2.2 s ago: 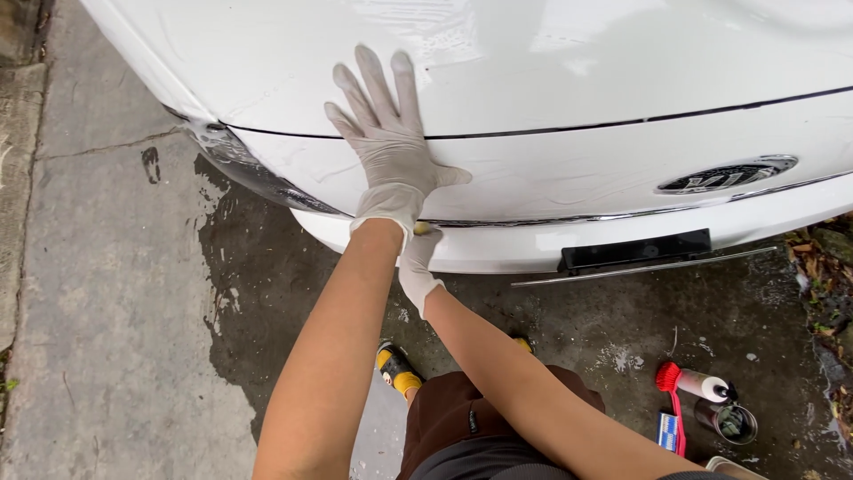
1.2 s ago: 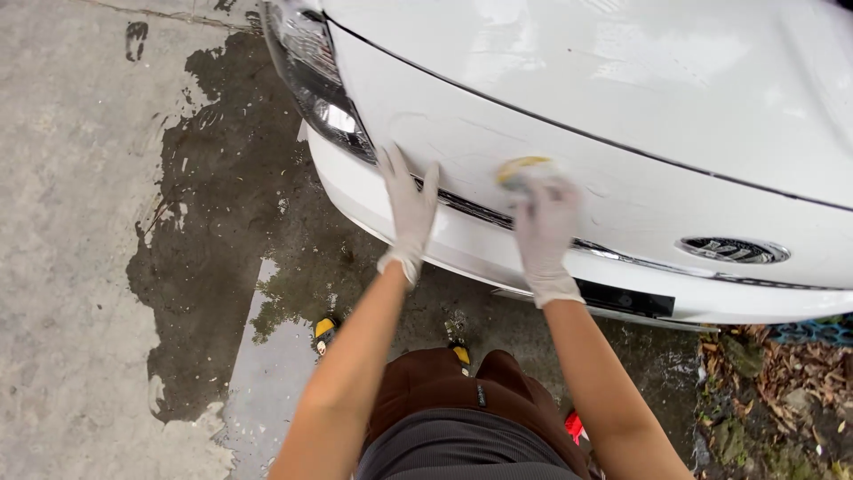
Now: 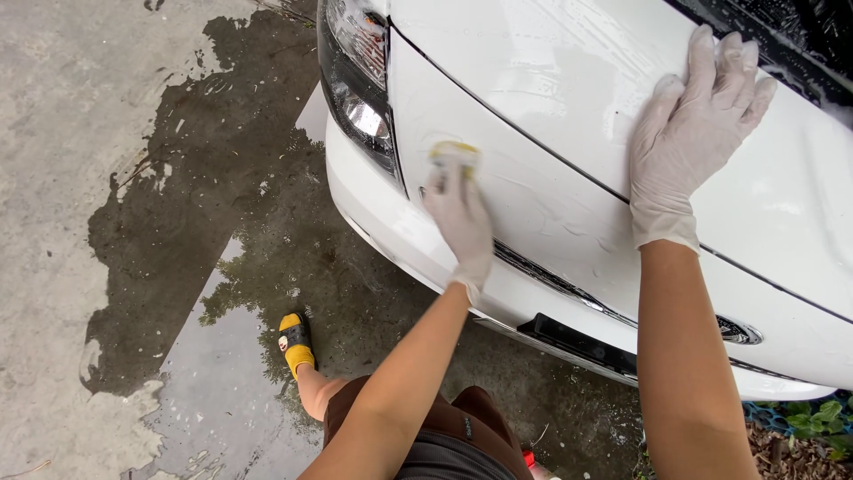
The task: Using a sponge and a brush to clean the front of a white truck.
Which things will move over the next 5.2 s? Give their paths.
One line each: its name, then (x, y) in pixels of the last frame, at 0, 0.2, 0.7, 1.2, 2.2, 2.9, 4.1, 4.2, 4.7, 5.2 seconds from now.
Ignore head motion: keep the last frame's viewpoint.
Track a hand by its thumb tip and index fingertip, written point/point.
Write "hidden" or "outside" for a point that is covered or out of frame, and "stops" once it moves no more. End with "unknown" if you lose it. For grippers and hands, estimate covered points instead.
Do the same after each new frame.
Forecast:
yellow sponge: (454, 157) (574, 207) (399, 76) (584, 200) (564, 174) (424, 63) (352, 106) (355, 89) (341, 71) (333, 40)
left hand: (473, 179)/(461, 155) (559, 226)/(576, 201) (419, 94)/(398, 72) (558, 221)/(592, 205) (547, 202)/(574, 181) (426, 92)/(413, 56) (356, 107)/(356, 102) (366, 97)/(361, 86) (347, 77)/(336, 69) (345, 58)/(335, 43)
right hand: (678, 85)/(702, 29) (679, 88)/(702, 35) (675, 89)/(702, 37) (677, 90)/(703, 36) (674, 82)/(701, 31) (688, 70)/(704, 23) unknown

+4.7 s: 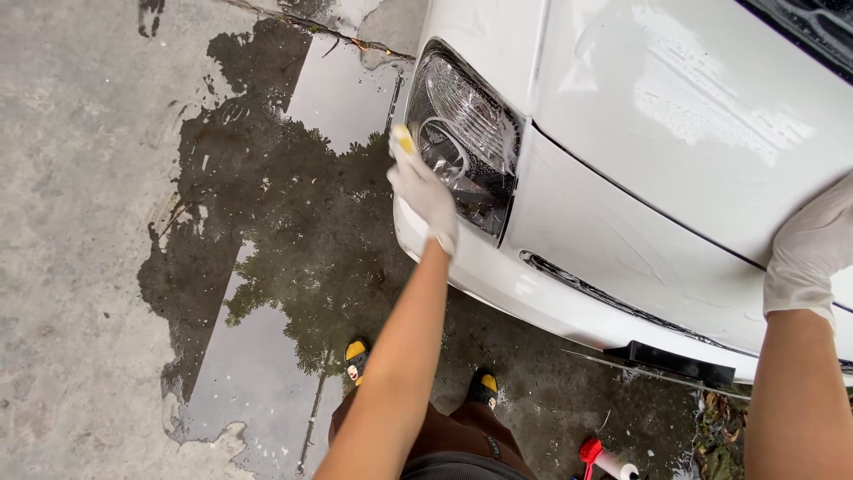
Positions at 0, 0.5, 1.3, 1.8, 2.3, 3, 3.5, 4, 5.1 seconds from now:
yellow sponge: (403, 141) (395, 113) (401, 50) (446, 41) (420, 198) (445, 25) outside (751, 87) (568, 6)
left hand: (412, 150)/(393, 137) (412, 133)/(396, 114) (408, 66)/(393, 49) (449, 72)/(439, 34) (428, 196)/(411, 186) (464, 56)/(435, 19) outside (687, 122)/(758, 78) (563, 55)/outside
right hand: (842, 176)/(809, 151) (848, 178)/(804, 174) (849, 167)/(813, 177) (839, 171)/(796, 167) unknown

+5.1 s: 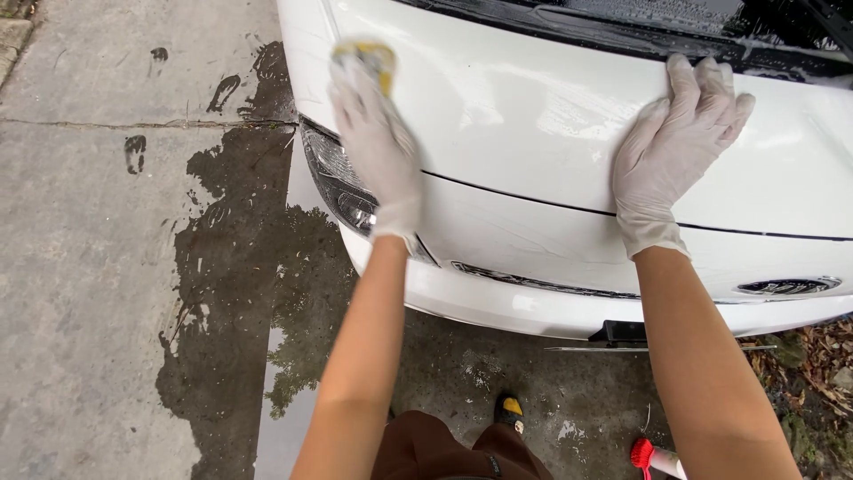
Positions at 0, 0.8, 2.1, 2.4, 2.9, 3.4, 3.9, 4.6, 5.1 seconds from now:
yellow sponge: (364, 67) (560, 155) (688, 195) outside outside (750, 191) (831, 252) (787, 297) (823, 257)
left hand: (385, 101)/(362, 57) (503, 173)/(501, 122) (682, 201)/(654, 66) (689, 209)/(675, 72) (688, 211)/(674, 73) (696, 206)/(675, 74) (694, 207)/(677, 76) (685, 205)/(674, 75) (677, 210)/(673, 75)
right hand: (665, 110)/(675, 63) (552, 200)/(558, 155) (690, 226)/(697, 206) outside (847, 221)/outside (731, 231)/(758, 199) (782, 264)/(829, 246) (768, 296)/(803, 292) (795, 275)/(818, 259)

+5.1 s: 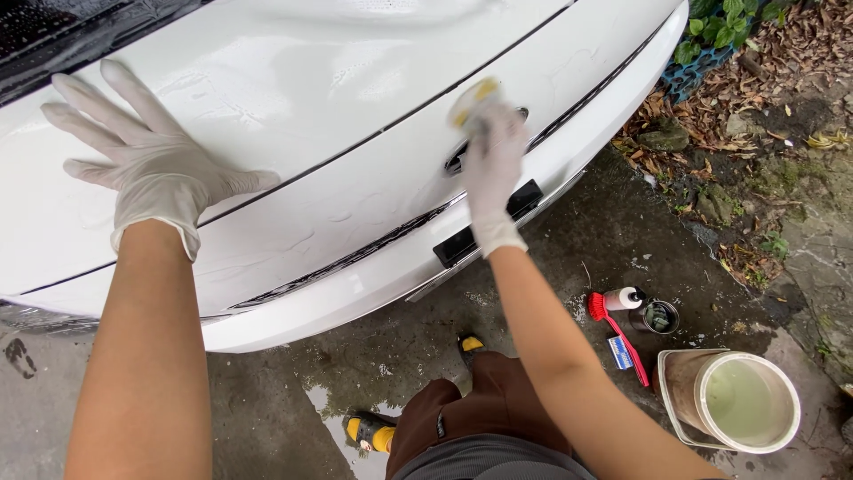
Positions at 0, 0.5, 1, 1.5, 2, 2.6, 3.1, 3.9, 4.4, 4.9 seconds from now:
yellow sponge: (476, 104) (420, 230) (482, 189) (517, 172) (415, 247) (458, 222) (381, 255) (292, 304) (216, 324) (194, 337)
left hand: (269, 173)/(102, 66) (259, 168)/(102, 71) (290, 171)/(120, 93) (290, 174)/(110, 92) (281, 180)/(109, 103) (270, 190)/(116, 119) unknown
right hand: (473, 135)/(469, 111) (412, 232)/(431, 216) (473, 191)/(489, 182) (509, 182)/(515, 175) (422, 258)/(417, 242) (466, 225)/(460, 217) (390, 266)/(383, 256) (318, 308)/(283, 310) (236, 331)/(220, 328) (221, 342)/(184, 347)

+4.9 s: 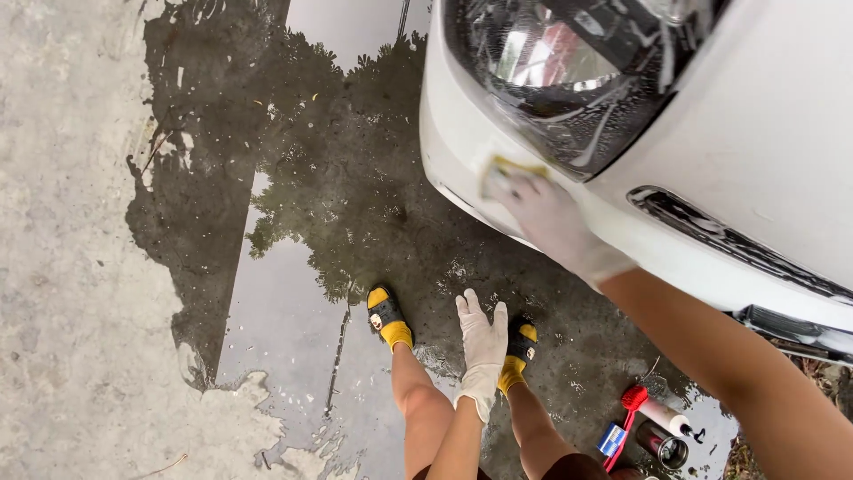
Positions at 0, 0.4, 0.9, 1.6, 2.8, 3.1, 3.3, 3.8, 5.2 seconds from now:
yellow sponge: (513, 177) (450, 128) (477, 107) (670, 244) (757, 333) (669, 318) (689, 306) (664, 317) (776, 356)
left hand: (502, 306)/(465, 291) (488, 300)/(457, 288) (497, 287)/(468, 274) (581, 197)/(493, 157) (578, 232)/(523, 191) (588, 224)/(541, 206) (584, 216)/(533, 197) (602, 224)/(544, 191) (644, 242)/(566, 206)
right hand: (529, 203)/(500, 179) (461, 163)/(453, 137) (486, 148)/(476, 127) (647, 258)/(666, 240) (746, 313)/(755, 331) (666, 302)/(669, 317) (679, 291)/(690, 296) (660, 301)/(665, 319) (792, 360)/(759, 345)

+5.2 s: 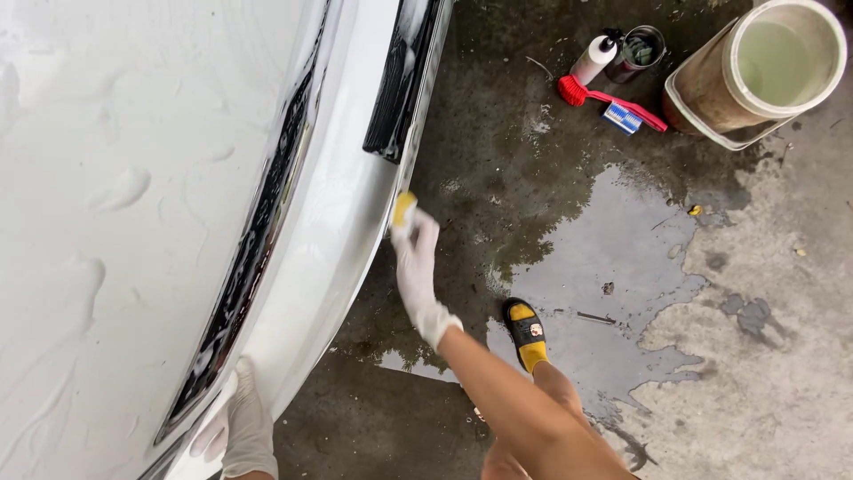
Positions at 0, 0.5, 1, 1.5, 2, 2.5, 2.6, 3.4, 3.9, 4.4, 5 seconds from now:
yellow sponge: (404, 213) (419, 157) (428, 82) (417, 57) (459, 107) (465, 78) (465, 70) outside outside hidden hidden
right hand: (394, 222)/(402, 209) (414, 164)/(426, 151) (433, 93)/(435, 79) (422, 68)/(421, 64) (453, 121)/(458, 116) (462, 84)/(465, 79) (464, 82)/(466, 78) outside outside (429, 221)/(433, 205) (416, 214)/(422, 201)

